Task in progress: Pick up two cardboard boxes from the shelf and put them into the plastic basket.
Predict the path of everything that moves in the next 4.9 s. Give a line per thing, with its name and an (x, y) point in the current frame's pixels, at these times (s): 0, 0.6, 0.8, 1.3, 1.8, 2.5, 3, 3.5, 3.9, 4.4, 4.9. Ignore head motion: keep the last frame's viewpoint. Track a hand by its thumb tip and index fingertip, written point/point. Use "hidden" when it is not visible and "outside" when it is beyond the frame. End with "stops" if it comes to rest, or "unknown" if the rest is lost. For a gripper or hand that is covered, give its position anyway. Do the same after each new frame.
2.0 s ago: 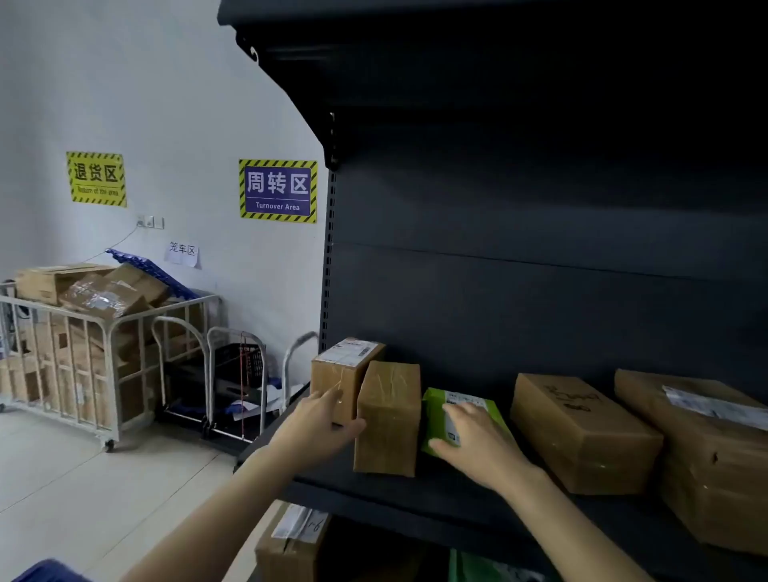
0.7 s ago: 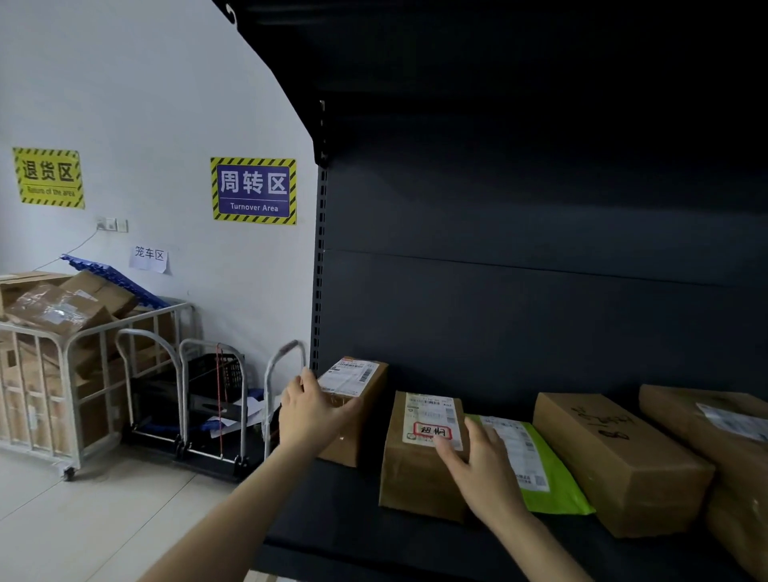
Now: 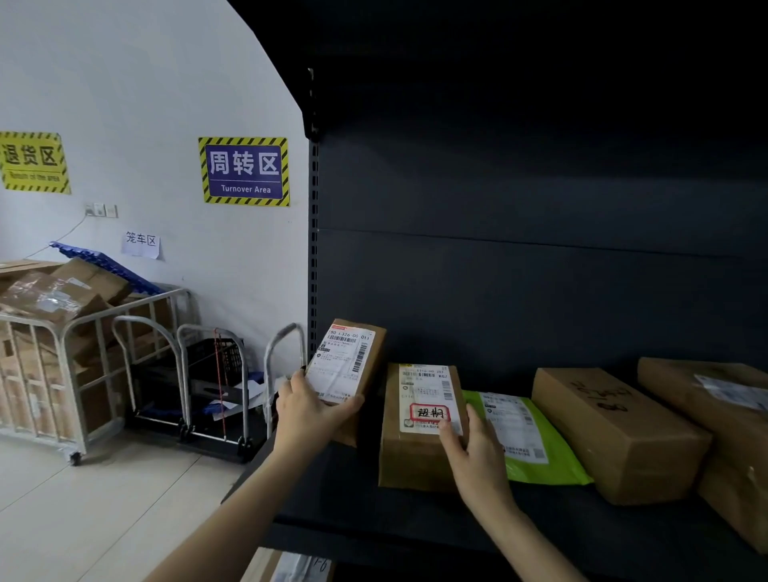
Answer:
wide cardboard box with red-bordered sticker: (422, 424) (423, 428) (429, 418) (423, 405) (415, 411) (412, 412) (415, 417) (421, 398) (459, 375) (494, 403) (493, 407)
flat lime green mailer: (522, 437) (522, 437) (522, 437) (522, 437) (519, 437) (492, 433) (517, 437) (497, 456) (491, 470) stops
left hand: (362, 398)/(307, 371) (387, 411)/(386, 415) (399, 426)/(400, 422) (403, 412)/(382, 390) (392, 415)/(382, 405) (388, 411)/(389, 412) (386, 419)/(387, 416) (401, 408)/(387, 395) (433, 381)/(423, 373) (469, 410)/(464, 404) (467, 409)/(464, 407)
right hand: (439, 415)/(454, 399) (441, 416)/(443, 411) (444, 433)/(456, 408) (499, 438)/(503, 413) (492, 461)/(494, 434) (511, 426)/(518, 418) (560, 430)/(552, 421) (547, 433)/(540, 420) (614, 400)/(640, 369) (600, 437)/(655, 409) (574, 520)/(604, 452)

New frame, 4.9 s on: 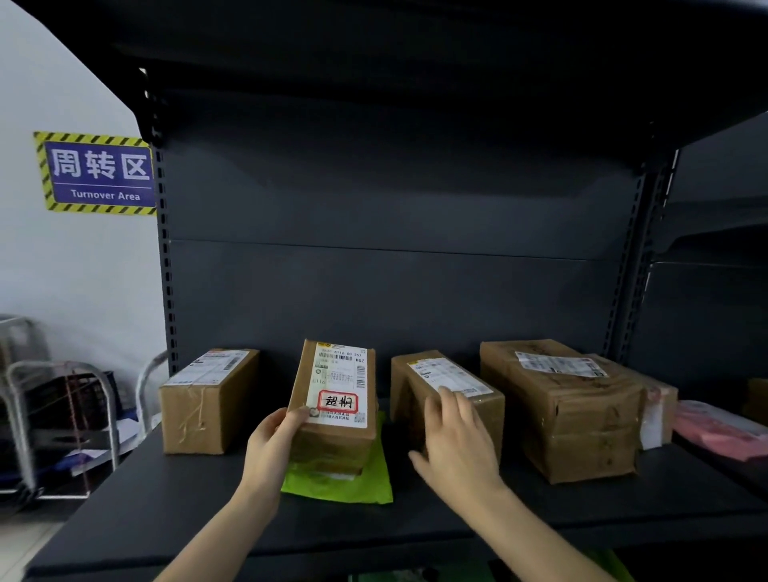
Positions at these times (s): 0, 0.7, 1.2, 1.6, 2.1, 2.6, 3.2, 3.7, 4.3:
wide cardboard box with red-bordered sticker: (335, 402) (344, 392) (347, 391) (375, 332) (568, 363) (549, 394) (550, 379) (598, 343) (621, 360)
cardboard box with black handwriting: (445, 401) (438, 395) (433, 415) stops
large taped cardboard box: (562, 404) (562, 404) (562, 404) (562, 404) (579, 411) (607, 391) (606, 403) (647, 426) (647, 426)
cardboard box with blue-bordered sticker: (653, 408) (653, 408) (653, 408) (653, 408) (653, 408) (653, 408) (653, 408) (630, 395) (625, 405)
left hand: (310, 408)/(313, 407) (317, 405)/(317, 397) (321, 401)/(315, 393) (351, 346)/(356, 346) (556, 369)/(527, 367) (535, 407)/(518, 390) (534, 395)/(520, 379) (591, 356)/(560, 345) (609, 372)/(601, 363)
right hand: (412, 491)/(438, 427) (424, 426)/(481, 382) (416, 415)/(473, 382) (517, 374)/(536, 351) (636, 366)/(623, 362) (660, 418)/(653, 394) (622, 382)/(612, 381) (672, 403)/(671, 389) (669, 387)/(660, 395)

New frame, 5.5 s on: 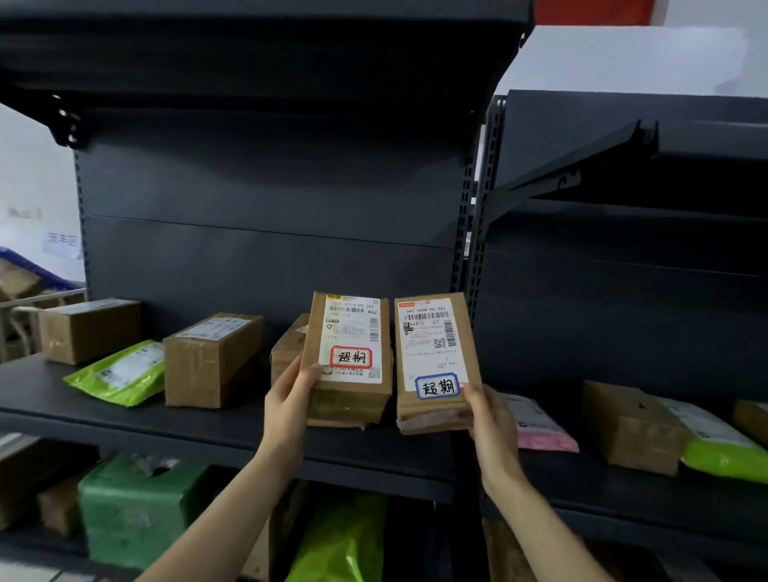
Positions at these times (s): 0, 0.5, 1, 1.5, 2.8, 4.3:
wide cardboard box with red-bordered sticker: (348, 355) (232, 408) hidden hidden hidden outside
cardboard box with blue-bordered sticker: (434, 361) (365, 373) (129, 475) outside outside outside
left hand: (320, 362)/(322, 350) (213, 429)/(234, 408) outside unknown
right hand: (464, 383)/(455, 379) (388, 419)/(402, 386) outside/(155, 511) outside outside outside

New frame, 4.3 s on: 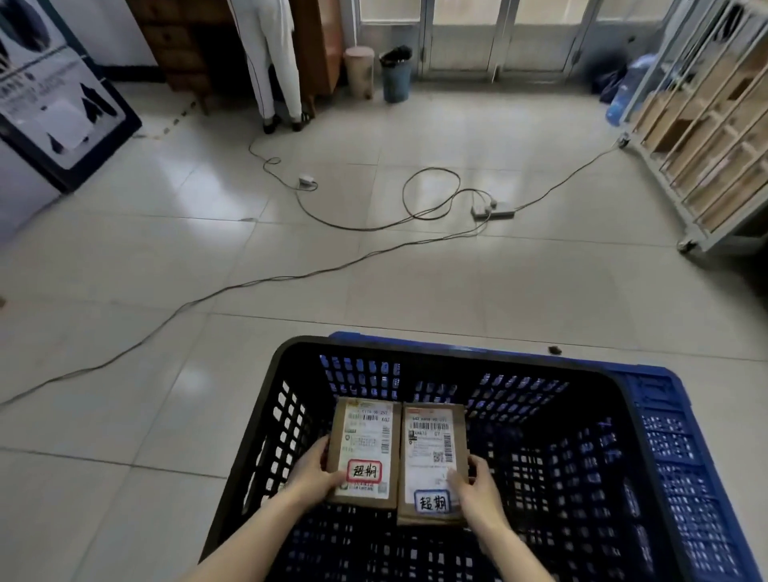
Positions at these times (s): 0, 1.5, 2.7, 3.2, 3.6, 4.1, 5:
wide cardboard box with red-bordered sticker: (365, 451) (350, 445) outside hidden hidden hidden hidden
cardboard box with blue-bordered sticker: (432, 462) (412, 455) hidden hidden hidden hidden hidden
left hand: (347, 477)/(334, 437) (344, 462)/(332, 425) unknown

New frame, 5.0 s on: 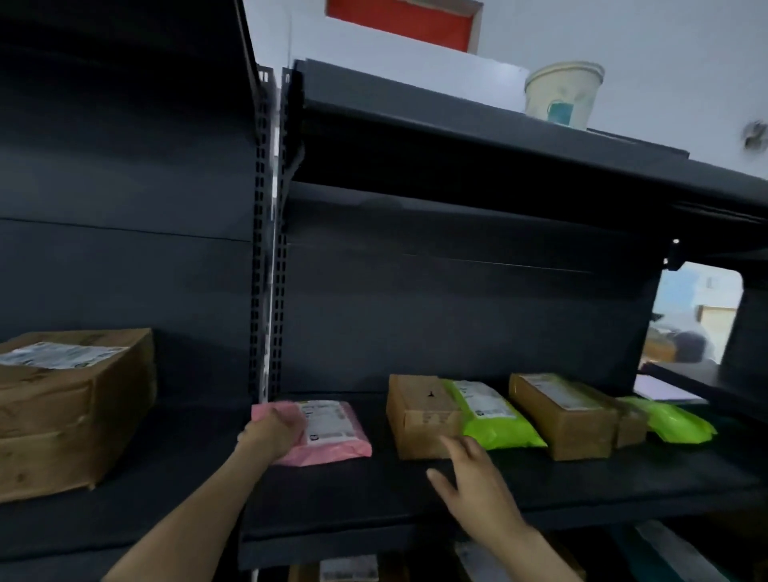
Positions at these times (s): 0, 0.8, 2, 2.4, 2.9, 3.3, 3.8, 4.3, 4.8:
pink mailer: (314, 431) (316, 421) (301, 442) stops
small cardboard box with red-bordered sticker: (422, 414) (420, 412) (392, 385) (405, 389) (402, 392) (397, 399) (392, 391) (380, 382) (468, 372)
puffy lime green mailer: (490, 414) (490, 414) (490, 414) (490, 414) (490, 414) (472, 413) (470, 388) (439, 420) (481, 428)
left hand: (300, 420)/(271, 415) (279, 413)/(286, 406) (405, 398)/(374, 383) (376, 385)/(385, 381) (397, 394)/(375, 378) (395, 400)/(377, 388) (390, 393)/(373, 385) (373, 384)/(363, 375) (470, 375)/(451, 365)
right hand: (426, 462)/(435, 426) (393, 404)/(436, 385) (428, 393)/(426, 382) (421, 393)/(412, 381) (455, 390)/(464, 378) (480, 408)/(500, 406) (478, 423)/(477, 398) (445, 428)/(451, 422) (556, 394)/(581, 373)

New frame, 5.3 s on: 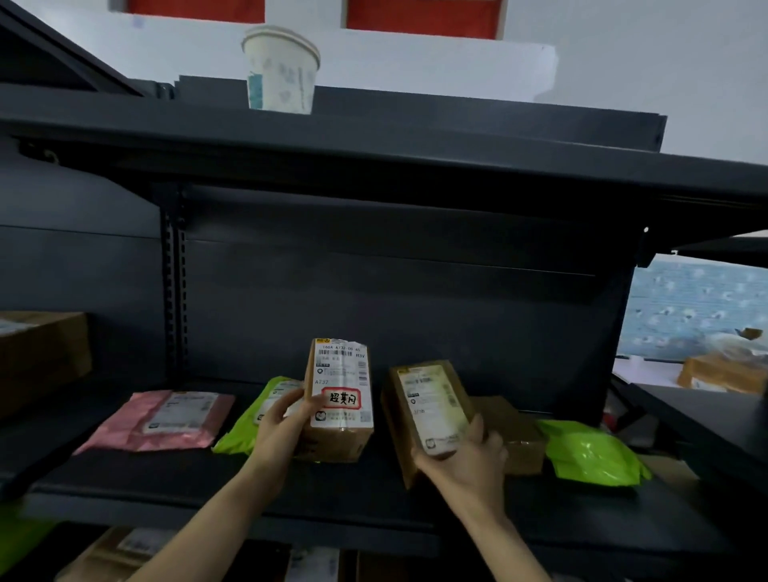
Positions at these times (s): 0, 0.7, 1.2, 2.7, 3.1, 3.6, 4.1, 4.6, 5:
small cardboard box with red-bordered sticker: (337, 398) (308, 383) (426, 377) (435, 433) (450, 413) (456, 419) (428, 436) (234, 494) outside
long cardboard box with yellowish label: (430, 416) (368, 418) (377, 423) stops
slim cardboard box with red-bordered sticker: (512, 432) (512, 432) (499, 431) (488, 417) (520, 402) (531, 415) (492, 423) (341, 434) outside
left hand: (325, 396)/(319, 386) (291, 383)/(298, 377) (412, 375)/(408, 366) (434, 426)/(414, 425) (447, 411)/(417, 404) (447, 424)/(432, 411) (422, 446)/(398, 430) (206, 520)/(203, 489) outside
right hand: (412, 445)/(480, 412) (354, 410)/(401, 400) (504, 434)/(527, 423) (510, 419)/(514, 419) (545, 433)/(540, 425) (564, 447)/(552, 436) (533, 456)/(521, 439) (381, 471)/(374, 448) outside

